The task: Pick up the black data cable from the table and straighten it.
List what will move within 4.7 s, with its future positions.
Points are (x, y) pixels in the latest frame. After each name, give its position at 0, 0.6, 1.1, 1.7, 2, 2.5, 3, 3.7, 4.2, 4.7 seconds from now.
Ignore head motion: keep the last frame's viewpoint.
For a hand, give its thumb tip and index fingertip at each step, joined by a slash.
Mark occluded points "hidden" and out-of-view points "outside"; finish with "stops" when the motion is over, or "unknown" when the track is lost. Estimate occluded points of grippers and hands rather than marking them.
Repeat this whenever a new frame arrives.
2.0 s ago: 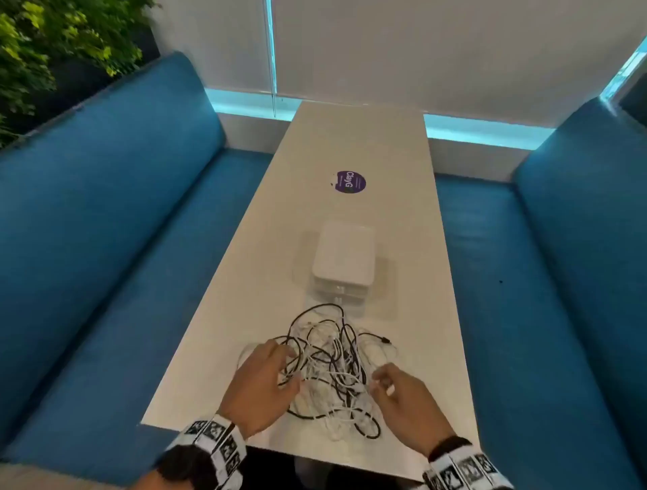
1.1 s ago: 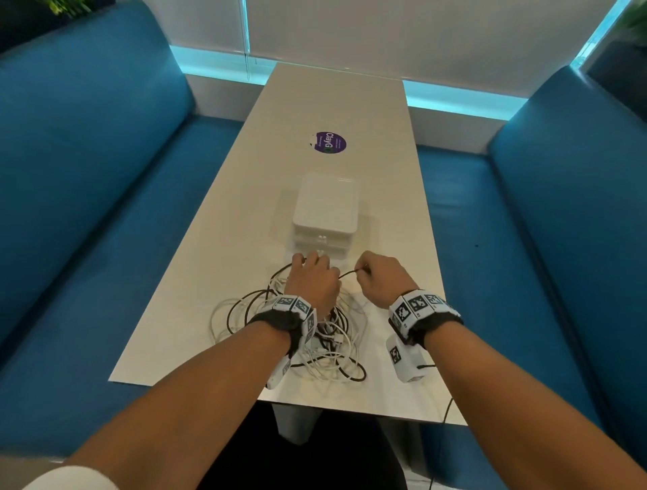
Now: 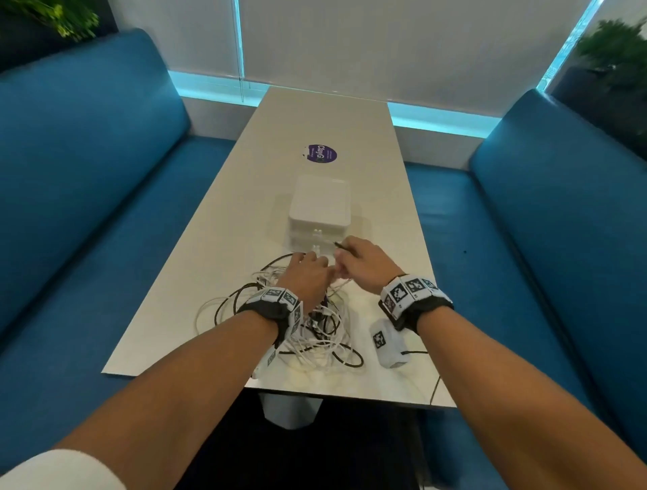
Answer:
thin black data cable: (342, 251) (348, 284) (324, 272) (343, 268) (322, 275) (347, 280) (330, 279) (363, 258) (365, 251) (377, 248)
left hand: (323, 281)/(330, 275) (326, 287)/(318, 288) (310, 277)/(319, 267) (310, 283)/(312, 280) (307, 286)/(316, 273) (319, 282)/(317, 282) (316, 283)/(316, 281) (306, 285)/(314, 272) (314, 278)/(309, 279) (312, 277)/(311, 277)
right hand: (338, 253)/(341, 262) (364, 260)/(369, 261) (329, 269)/(332, 277) (367, 258)/(371, 246) (326, 276)/(327, 283) (379, 274)/(375, 279) (325, 279)/(330, 280) (321, 275)/(324, 275) (331, 268)/(337, 271) (332, 271)/(332, 270)

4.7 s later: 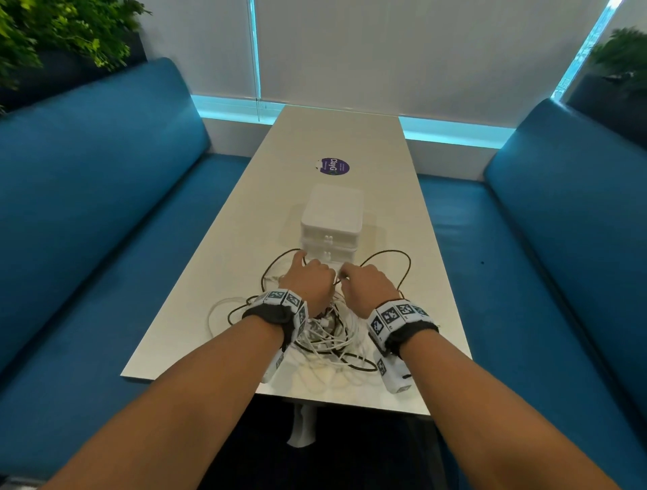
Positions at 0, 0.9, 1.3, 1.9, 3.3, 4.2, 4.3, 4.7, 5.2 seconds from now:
thin black data cable: (389, 252) (405, 265) (411, 289) (427, 292) (388, 266) (367, 302) (413, 284) (395, 282) (444, 296)
tangle of white cables: (323, 333) (323, 320) (322, 329) (327, 320) (325, 324) (312, 321) (313, 321) (312, 325) (304, 317)
left hand: (325, 284)/(324, 284) (317, 283)/(314, 280) (323, 285)/(329, 277) (323, 285)/(322, 284) (313, 279)/(319, 272) (313, 280)/(311, 281) (317, 279)/(314, 280) (318, 282)/(316, 281) (308, 269)/(318, 260)
right hand: (345, 277)/(345, 277) (346, 276)/(348, 267) (336, 284)/(340, 286) (355, 282)/(360, 276) (340, 285)/(339, 284) (366, 278)/(371, 261) (351, 278)/(352, 266) (336, 283)/(339, 289) (399, 283)/(404, 271)

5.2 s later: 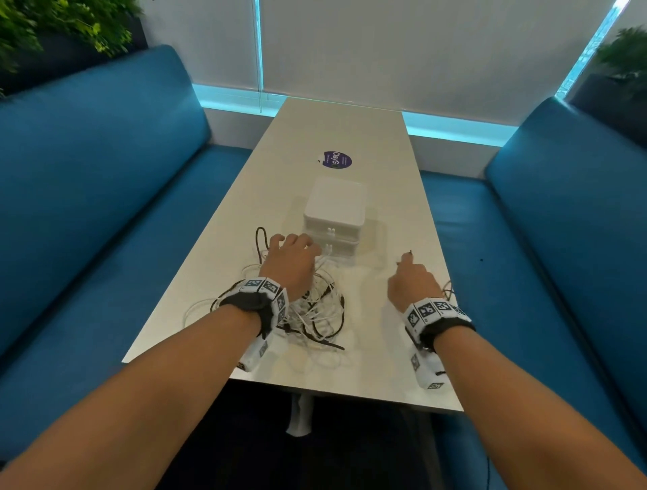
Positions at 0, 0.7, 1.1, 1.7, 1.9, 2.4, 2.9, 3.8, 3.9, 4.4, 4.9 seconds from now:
thin black data cable: (445, 290) (432, 289) (429, 303) (421, 297) (418, 295) (423, 289) (443, 283) (420, 288) stops
thin black data cable: hidden hidden (325, 345) (325, 345) (325, 345) (359, 321) (374, 302) (353, 293) (353, 305) (357, 302) (397, 284)
tangle of white cables: (305, 308) (270, 287) (266, 285) (266, 285) (266, 285) (260, 286) (256, 285) (261, 285) stops
left hand: (310, 261)/(320, 252) (339, 320)/(329, 316) (343, 289)/(345, 288) (336, 304)/(339, 312) (340, 307)/(341, 310) (329, 309)/(330, 315) (326, 300)/(323, 301) (338, 307)/(335, 316) (341, 304)/(338, 311) (325, 300)/(323, 300) (322, 299)/(334, 297)
right hand: (401, 277)/(405, 265) (396, 290)/(397, 291) (369, 273)/(373, 282) (360, 274)/(359, 285) (349, 280)/(353, 296) (358, 280)/(360, 296) (403, 290)/(403, 291) (356, 267)/(354, 263) (353, 272)/(355, 271) (370, 295)/(374, 304) (346, 297)/(345, 304)

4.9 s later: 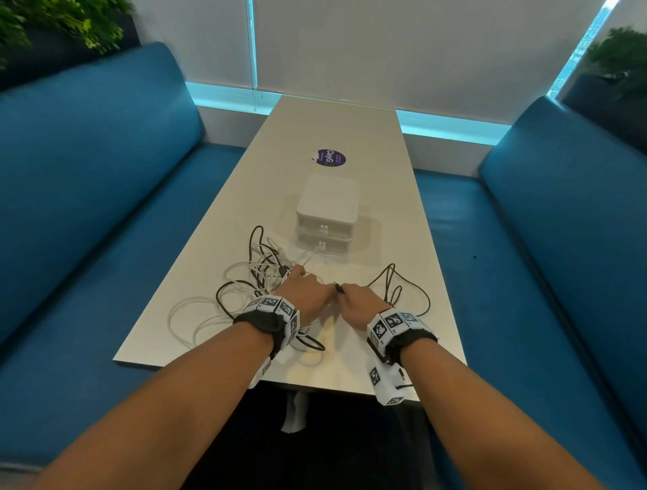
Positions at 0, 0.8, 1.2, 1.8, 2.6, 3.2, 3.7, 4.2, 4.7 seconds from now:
thin black data cable: (412, 284) (431, 285) (429, 283) (430, 274) (453, 286) (447, 284) (437, 293) (444, 292) (435, 284)
thin black data cable: (389, 281) (403, 273) (395, 270) (391, 281) (417, 283) (407, 285) (394, 285) (411, 284) (395, 280)
left hand: (315, 295)/(327, 294) (311, 297)/(319, 298) (306, 296)/(313, 296) (309, 292)/(322, 293) (311, 296)/(312, 298) (317, 291)/(311, 295) (305, 293)/(311, 290) (299, 292)/(305, 294) (319, 293)/(320, 298)
right hand: (339, 294)/(339, 301) (345, 290)/(348, 282) (349, 292)/(350, 302) (336, 290)/(339, 296) (380, 279)/(385, 271) (358, 292)/(359, 302) (331, 287)/(334, 292) (352, 286)/(359, 291) (338, 291)/(337, 294)

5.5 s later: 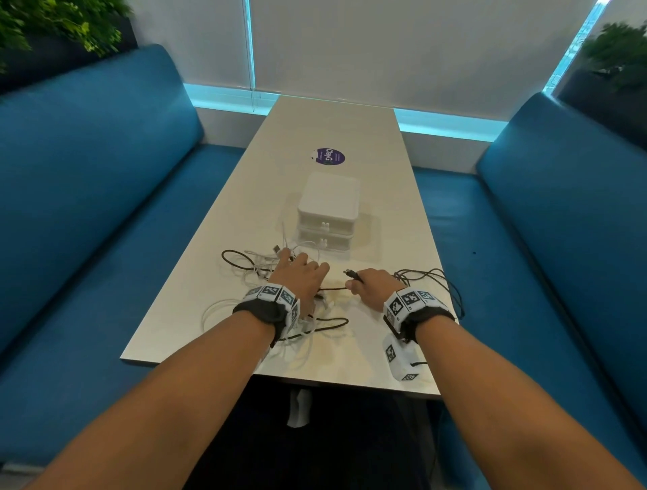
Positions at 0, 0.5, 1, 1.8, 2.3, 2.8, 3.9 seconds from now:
thin black data cable: (447, 286) (461, 290) (446, 298) (446, 302) (447, 304) (449, 303) (446, 293)
thin black data cable: (409, 276) (419, 261) (423, 281) (404, 278) (402, 279) (401, 281) (412, 268)
thick black data cable: (326, 322) (306, 324) (310, 325) (316, 328) (318, 328) (321, 301) (351, 293)
left hand: (310, 295)/(317, 274) (295, 277)/(306, 277) (301, 293)/(308, 295) (323, 273)/(321, 274) (318, 273)/(325, 280) (320, 263)/(321, 273) (310, 288)/(319, 288)
right hand: (349, 280)/(359, 290) (422, 277)/(423, 270) (384, 281)/(387, 283) (335, 270)/(340, 279) (335, 266)/(341, 275) (339, 270)/(347, 281) (389, 277)/(388, 278)

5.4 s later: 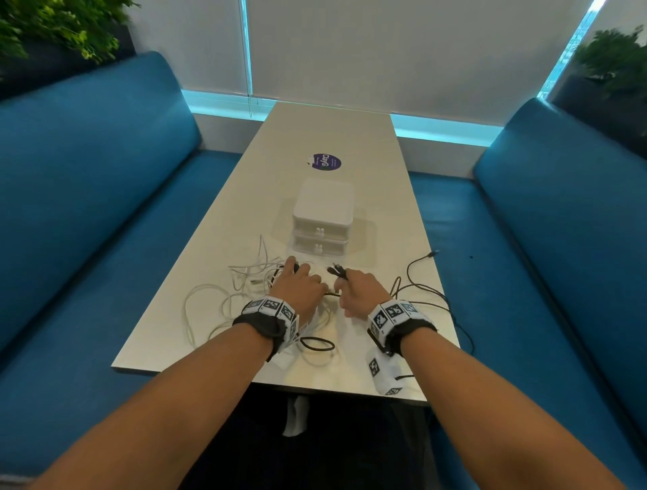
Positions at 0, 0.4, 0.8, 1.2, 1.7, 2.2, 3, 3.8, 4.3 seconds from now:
thin black data cable: (411, 282) (410, 281) (412, 283) (421, 284) (424, 285) (414, 285) (424, 286) (417, 285) (427, 287)
thick black data cable: (332, 294) (329, 284) (329, 286) (340, 289) (353, 291) (340, 290) (350, 282) (338, 288) (345, 276)
left hand: (307, 298)/(314, 294) (309, 289)/(316, 282) (321, 288)/(312, 293) (310, 291)/(319, 285) (307, 290)/(340, 275) (328, 290)/(322, 296) (329, 291)/(323, 294) (307, 284)/(311, 283) (319, 293)/(315, 292)
right hand: (342, 282)/(340, 290) (335, 286)/(334, 289) (332, 289)/(337, 296) (364, 285)/(368, 290) (381, 287)/(383, 291) (346, 274)/(350, 284) (373, 275)/(380, 282) (362, 291)/(363, 298) (374, 271)/(377, 277)

